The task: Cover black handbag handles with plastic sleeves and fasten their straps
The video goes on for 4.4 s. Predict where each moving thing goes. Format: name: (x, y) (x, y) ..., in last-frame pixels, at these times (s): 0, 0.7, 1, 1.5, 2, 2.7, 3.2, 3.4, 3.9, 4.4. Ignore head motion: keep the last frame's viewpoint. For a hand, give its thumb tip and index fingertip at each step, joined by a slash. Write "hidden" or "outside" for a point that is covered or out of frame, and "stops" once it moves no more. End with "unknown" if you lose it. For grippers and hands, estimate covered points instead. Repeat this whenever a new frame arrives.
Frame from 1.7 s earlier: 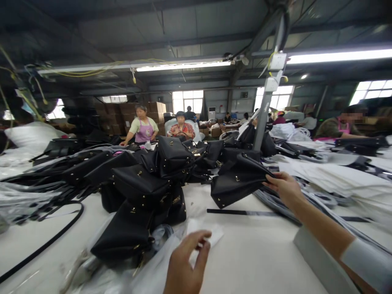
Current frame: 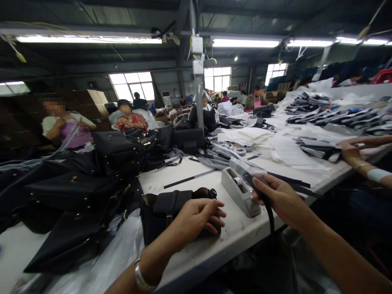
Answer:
black strap in plastic sleeve: (260, 189) (165, 190) (109, 262) outside hidden hidden hidden outside outside outside
left hand: (220, 199)/(226, 207) (134, 173)/(132, 160) (22, 270)/(21, 249) unknown
right hand: (252, 180)/(247, 179) (224, 226)/(217, 227) (195, 249)/(193, 257) outside outside outside outside outside outside outside

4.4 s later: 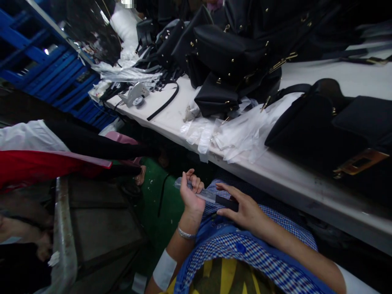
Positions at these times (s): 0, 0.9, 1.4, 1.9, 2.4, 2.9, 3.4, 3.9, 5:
black handbag with gold clasp: (337, 135) (337, 135) (337, 135) (337, 135) (337, 135) (337, 135) (337, 135) (337, 135) outside
black strap in plastic sleeve: (201, 193) (198, 187) (203, 189) (204, 190) (216, 191) (317, 219) outside outside outside
left hand: (185, 172)/(192, 172) (195, 180)/(193, 176) (193, 179)/(191, 174) (202, 189)/(197, 183) (223, 200)/(225, 195) (311, 208)/(295, 214) unknown
right hand: (218, 209)/(215, 185) (231, 185)/(218, 199) (232, 185)/(220, 198) (231, 188)/(220, 199) (243, 189)/(236, 191) (375, 247)/(347, 214) unknown

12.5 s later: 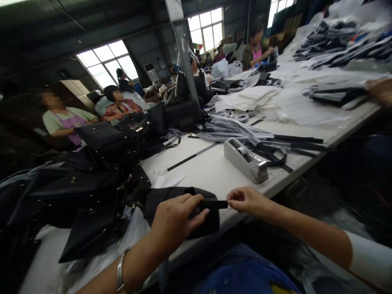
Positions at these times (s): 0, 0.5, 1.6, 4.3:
black handbag with gold clasp: (182, 209) (191, 212) (200, 225) hidden
black strap in plastic sleeve: (165, 260) (173, 260) (184, 262) hidden
left hand: (204, 209)/(204, 199) (200, 211)/(201, 201) (204, 213)/(198, 213) unknown
right hand: (228, 204)/(229, 206) (240, 202)/(235, 194) (206, 211)/(205, 216) (20, 259)/(33, 236)

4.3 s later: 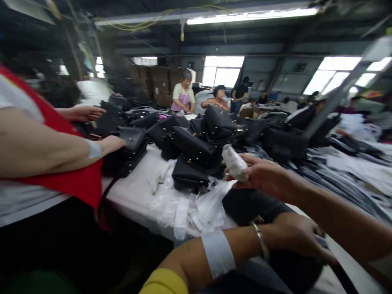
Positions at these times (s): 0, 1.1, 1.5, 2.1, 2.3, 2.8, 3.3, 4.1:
black handbag with gold clasp: hidden (300, 229) (296, 228) (289, 221) (286, 216) (309, 230) (320, 239) (340, 241)
black strap in plastic sleeve: hidden (280, 261) (276, 261) (279, 267) (280, 269) (290, 261) (299, 275) (341, 243)
small white glue bottle: (235, 163) (375, 293) (364, 285) (350, 277) (333, 263) (375, 286) (352, 268) (356, 272)
right hand: (243, 171)/(226, 160) (360, 286)/(356, 270) (351, 275)/(348, 275) (338, 267)/(336, 267) (325, 254)/(322, 253) (351, 276)/(348, 256) (339, 263)/(328, 248) (339, 267)/(336, 251)

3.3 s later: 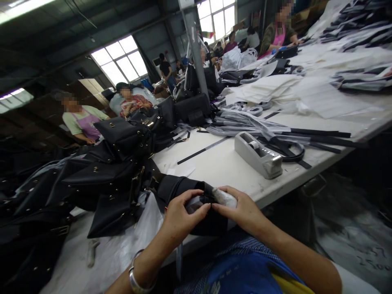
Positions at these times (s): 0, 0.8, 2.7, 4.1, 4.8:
black handbag with gold clasp: (192, 204) (181, 211) (194, 218) (190, 214) (184, 203)
black strap in plastic sleeve: (179, 256) (191, 204) (169, 168) (158, 147) (153, 169)
small white glue bottle: (225, 198) (226, 200) (231, 190) hidden hidden
left hand: (208, 204)/(205, 193) (198, 222)/(192, 204) (172, 172)/(172, 176) (225, 143)/(223, 118) (195, 141)/(189, 146)
right hand: (214, 205)/(213, 194) (217, 206)/(216, 193) (224, 186)/(223, 194) (220, 124)/(215, 127) (219, 154)/(212, 151)

